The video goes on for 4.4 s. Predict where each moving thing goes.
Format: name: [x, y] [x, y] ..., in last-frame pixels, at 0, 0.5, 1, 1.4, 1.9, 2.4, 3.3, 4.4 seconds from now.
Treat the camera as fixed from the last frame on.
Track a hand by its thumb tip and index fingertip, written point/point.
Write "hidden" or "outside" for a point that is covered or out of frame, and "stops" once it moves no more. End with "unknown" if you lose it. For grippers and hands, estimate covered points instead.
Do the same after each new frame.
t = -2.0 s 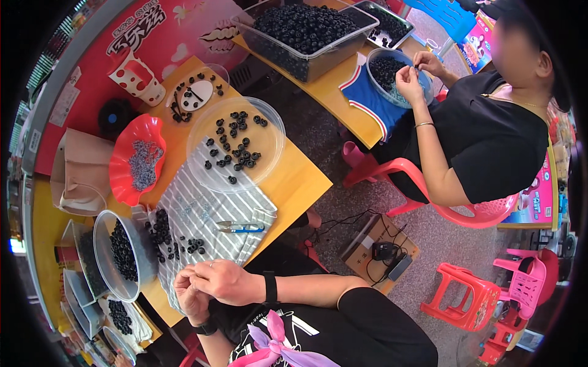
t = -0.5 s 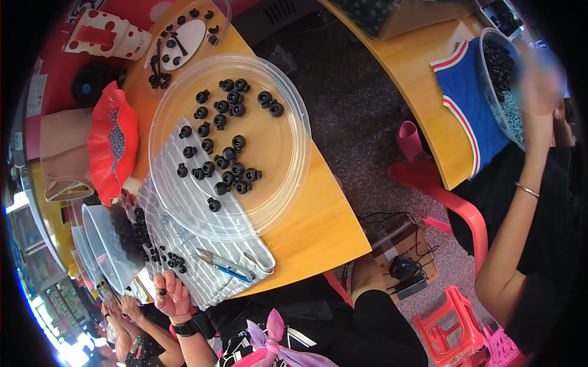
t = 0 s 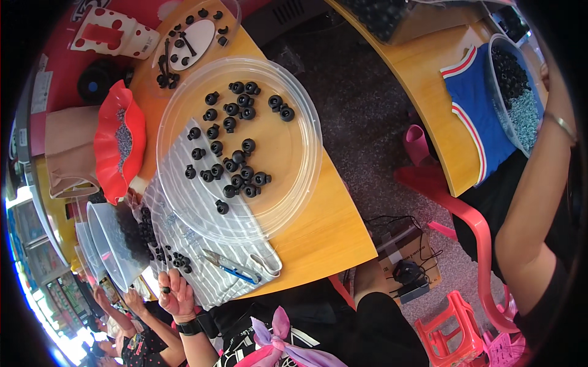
black round plastic bead: [166, 290] [172, 287] [180, 281] [181, 280] [185, 285] [184, 283] [187, 291] [179, 289]
left hand: [162, 294]/[164, 285] [168, 292]/[172, 281] [179, 284]/[179, 277] [179, 283]/[178, 274] [184, 287]/[182, 279] [179, 281]/[180, 276] [185, 289]/[187, 285] [176, 290]/[178, 286]
right hand: [352, 231]/[353, 230] [381, 230]/[379, 229] [236, 304]/[241, 305] [217, 255]/[215, 252] [215, 254]/[209, 252] [192, 293]/[185, 291] [192, 293]/[185, 295] [222, 269]/[216, 266]

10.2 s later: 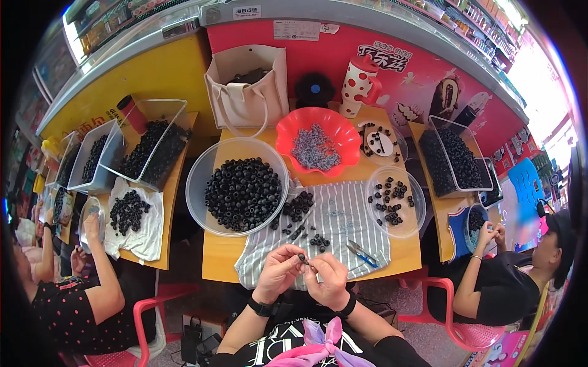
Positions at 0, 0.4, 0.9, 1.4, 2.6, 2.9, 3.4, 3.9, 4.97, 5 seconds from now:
black round plastic bead: hidden hidden hidden hidden hidden [321, 248] [313, 270] [305, 256] [309, 263] [309, 263]
left hand: [296, 257]/[301, 251] [295, 257]/[302, 251] [296, 258]/[302, 251] [298, 261]/[303, 253] [302, 260]/[310, 248] [302, 259]/[309, 252] [309, 269]/[314, 262] [301, 259]/[306, 249] [302, 259]/[309, 258] [302, 258]/[308, 257]
right hand: [309, 266]/[311, 262] [311, 264]/[310, 261] [312, 264]/[311, 260] [311, 265]/[311, 263] [375, 225]/[376, 219] [327, 252]/[329, 246] [316, 274]/[315, 269] [349, 236]/[354, 236] [312, 267]/[313, 263] [312, 266]/[313, 262]

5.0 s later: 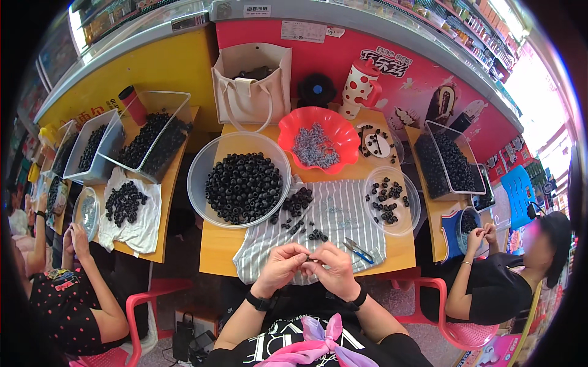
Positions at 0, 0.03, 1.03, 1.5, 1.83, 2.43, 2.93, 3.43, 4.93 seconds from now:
left hand: [301, 254]/[308, 253] [300, 253]/[307, 252] [298, 251]/[305, 244] [298, 252]/[304, 244] [299, 255]/[304, 247] [299, 257]/[304, 249] [302, 258]/[308, 242] [304, 266]/[312, 248] [296, 258]/[303, 253]
right hand: [311, 261]/[312, 257] [311, 261]/[312, 257] [325, 236]/[327, 233] [326, 241]/[327, 238] [313, 256]/[311, 253] [313, 256]/[313, 253] [310, 263]/[309, 252] [309, 270]/[307, 265] [332, 244]/[329, 236]

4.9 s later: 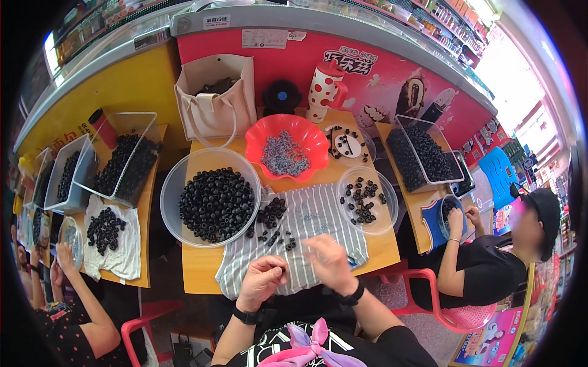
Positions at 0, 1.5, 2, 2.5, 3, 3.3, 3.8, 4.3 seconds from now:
black round plastic bead: hidden [284, 265] [283, 262] [283, 262] [286, 266] [287, 266] [287, 267] [288, 276]
left hand: [277, 270]/[283, 264] [280, 267]/[284, 261] [277, 263]/[283, 255] [278, 264]/[283, 256] [279, 267]/[284, 261] [280, 267]/[285, 259] [281, 268]/[287, 261] [282, 274]/[286, 248]
right hand: [312, 252]/[307, 244] [294, 270]/[291, 265] [299, 237]/[298, 232] [302, 253]/[298, 249] [296, 269]/[295, 265] [295, 270]/[294, 267] [294, 271]/[293, 267] [291, 281]/[285, 274]

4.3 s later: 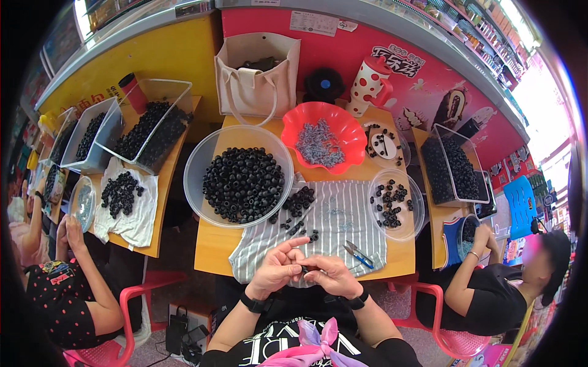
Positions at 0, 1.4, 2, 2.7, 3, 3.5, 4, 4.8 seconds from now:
black round plastic bead: hidden [321, 245] [305, 257] [304, 258] [305, 259] [306, 271] [303, 255] [305, 260]
left hand: [299, 266]/[308, 240] [299, 256]/[306, 249] [299, 258]/[307, 250] [299, 260]/[305, 251] [299, 260]/[305, 253] [300, 269]/[308, 265] [296, 255]/[305, 249] [299, 259]/[304, 252]
right hand: [307, 274]/[302, 266] [320, 251]/[320, 245] [324, 244]/[322, 239] [317, 261]/[319, 260] [311, 265]/[314, 263] [307, 276]/[314, 271] [322, 243]/[324, 239] [310, 266]/[310, 262]

